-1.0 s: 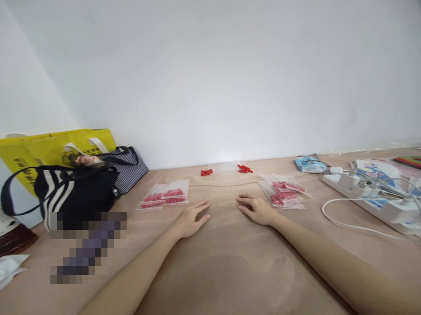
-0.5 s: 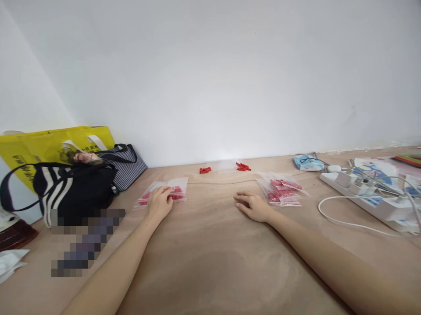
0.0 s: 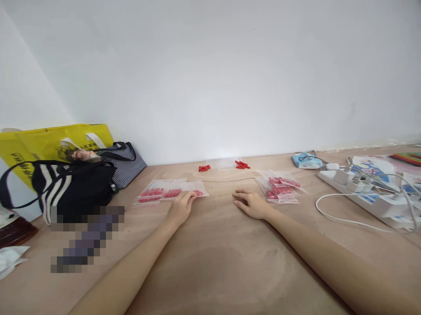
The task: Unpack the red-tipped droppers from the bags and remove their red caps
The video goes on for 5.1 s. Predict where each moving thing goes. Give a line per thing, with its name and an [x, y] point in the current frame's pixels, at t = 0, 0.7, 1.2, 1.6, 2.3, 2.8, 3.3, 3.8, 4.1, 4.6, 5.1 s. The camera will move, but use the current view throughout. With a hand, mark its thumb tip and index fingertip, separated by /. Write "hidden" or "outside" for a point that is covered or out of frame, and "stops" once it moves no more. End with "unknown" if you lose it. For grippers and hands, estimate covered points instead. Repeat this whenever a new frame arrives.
clear zip bag for droppers: [193, 189] [217, 193] [219, 193] [220, 193] [219, 193] [219, 194] [216, 193] [214, 191] [214, 194] [219, 194] [215, 203]
left hand: [194, 196]/[196, 198] [219, 207]/[220, 208] [215, 205]/[218, 208] [216, 207]/[216, 210] [219, 208]/[221, 204] [221, 211]/[220, 207] [216, 203]/[218, 208] [216, 201]/[217, 207] [206, 194]/[207, 199] [209, 202]/[213, 196] [209, 210]/[208, 214]
right hand: [236, 203]/[232, 196] [228, 205]/[227, 207] [226, 207]/[224, 206] [225, 207]/[223, 208] [227, 204]/[227, 206] [228, 204]/[227, 207] [223, 210]/[219, 206] [218, 206]/[217, 209] [221, 209]/[221, 210] [231, 199]/[230, 197] [230, 205]/[220, 204]

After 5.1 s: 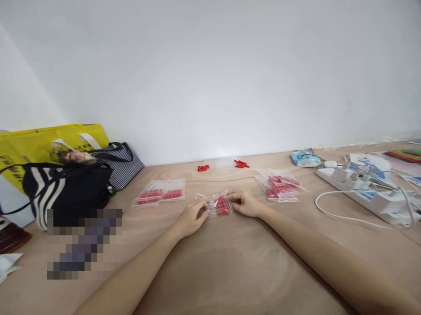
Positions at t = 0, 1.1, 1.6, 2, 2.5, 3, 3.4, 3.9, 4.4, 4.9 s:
bunch of red-capped droppers: hidden hidden hidden [229, 199] [256, 191] [245, 191] [242, 192] [241, 193] [241, 193] [237, 192]
left hand: [209, 210]/[208, 214] [209, 206]/[212, 204] [208, 205]/[210, 203] [206, 204]/[208, 203] [201, 203]/[204, 201] [201, 203]/[204, 202] [202, 204]/[205, 203] [203, 204]/[205, 204] [203, 204]/[205, 203] [208, 209]/[210, 200]
right hand: [231, 205]/[220, 204] [226, 205]/[218, 204] [231, 204]/[223, 202] [231, 208]/[225, 198] [254, 193]/[250, 188] [243, 193]/[244, 195] [239, 197]/[240, 191] [242, 199]/[237, 191] [249, 197]/[236, 192] [232, 203]/[227, 201]

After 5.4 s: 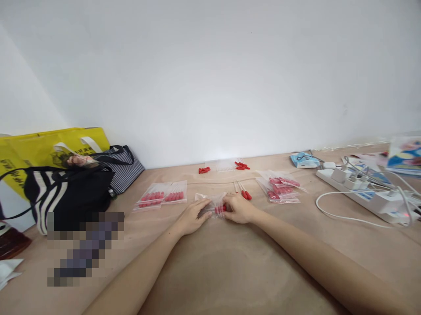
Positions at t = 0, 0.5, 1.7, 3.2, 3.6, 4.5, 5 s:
clear zip bag for droppers: [212, 207] [214, 204] [209, 205] [213, 206] [192, 191] [174, 193] [174, 193]
clear zip bag for droppers: [176, 192] [176, 192] [176, 192] [176, 192] [180, 193] [188, 193] [204, 203]
pair of red-capped droppers: [224, 207] [253, 187] [255, 189] stops
left hand: [211, 213]/[213, 201] [210, 213]/[212, 201] [225, 219]/[221, 203] [208, 202]/[207, 197] [183, 187]/[180, 183] [194, 202]/[195, 204] [201, 216]/[203, 219]
right hand: [223, 214]/[224, 210] [252, 190]/[251, 187] [232, 227]/[229, 220] [232, 227]/[228, 222] [232, 226]/[228, 220] stops

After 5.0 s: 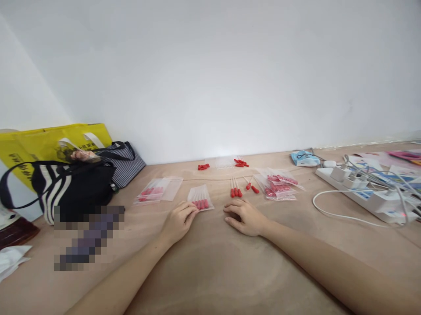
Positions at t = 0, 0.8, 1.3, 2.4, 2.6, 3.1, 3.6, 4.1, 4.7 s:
clear zip bag for droppers: [201, 199] [209, 197] [209, 196] [208, 196] [209, 200] [212, 203] [211, 212] stops
left hand: [198, 211]/[201, 214] [214, 211]/[212, 212] [215, 211]/[212, 212] [212, 207]/[213, 210] [205, 201]/[206, 205] [204, 209]/[210, 201] [207, 218]/[210, 213] [203, 218]/[207, 213] [201, 218]/[204, 214]
right hand: [228, 221]/[224, 214] [224, 209]/[221, 210] [221, 211]/[221, 211] [218, 207]/[218, 211] [216, 213]/[216, 217] [226, 210]/[225, 212] [221, 214]/[215, 211] [218, 213]/[214, 207] [217, 219]/[216, 210]

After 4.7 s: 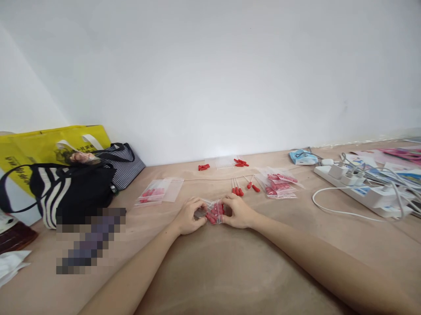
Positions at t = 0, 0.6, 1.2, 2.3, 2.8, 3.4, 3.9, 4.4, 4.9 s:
clear zip bag for droppers: [211, 211] [211, 211] [212, 210] [212, 209] [212, 209] [209, 208] [208, 205] [205, 205] [204, 202]
bunch of red-capped droppers: [220, 209] [228, 206] [253, 189] [247, 188] stops
pair of red-capped droppers: hidden hidden hidden hidden hidden [213, 210] [217, 207] [220, 206] [223, 202]
left hand: [203, 218]/[206, 214] [203, 216]/[205, 212] [203, 216]/[205, 212] [204, 215]/[204, 211] [208, 210]/[208, 206] [208, 208]/[209, 207] [205, 208]/[204, 199] [199, 203]/[190, 194] [193, 193]/[190, 197]
right hand: [219, 219]/[217, 209] [232, 214]/[222, 204] [250, 193]/[248, 187] [250, 183]/[249, 188] [224, 210]/[221, 209] [215, 218]/[212, 215] [215, 212]/[214, 211] [221, 211]/[220, 207] [222, 207]/[223, 203]

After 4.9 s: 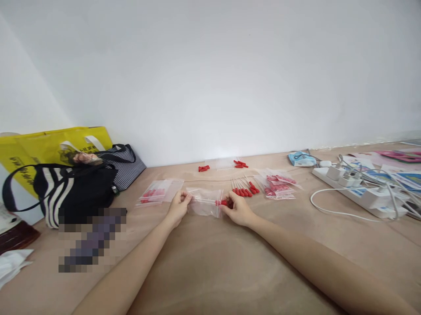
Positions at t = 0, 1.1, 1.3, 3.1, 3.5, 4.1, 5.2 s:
clear zip bag for droppers: [204, 202] [203, 206] [203, 203] [161, 189] stops
clear zip bag for droppers: [154, 192] [154, 192] [154, 192] hidden hidden [213, 202] [215, 199]
pair of red-capped droppers: [222, 202] [251, 189] stops
left hand: [193, 193]/[191, 197] [222, 217]/[216, 207] [208, 215]/[213, 214] unknown
right hand: [221, 207]/[222, 204] [248, 191]/[247, 190] [246, 191]/[246, 191] [242, 198]/[238, 198] [243, 199]/[238, 199] [234, 211]/[230, 202] [233, 206]/[231, 208]

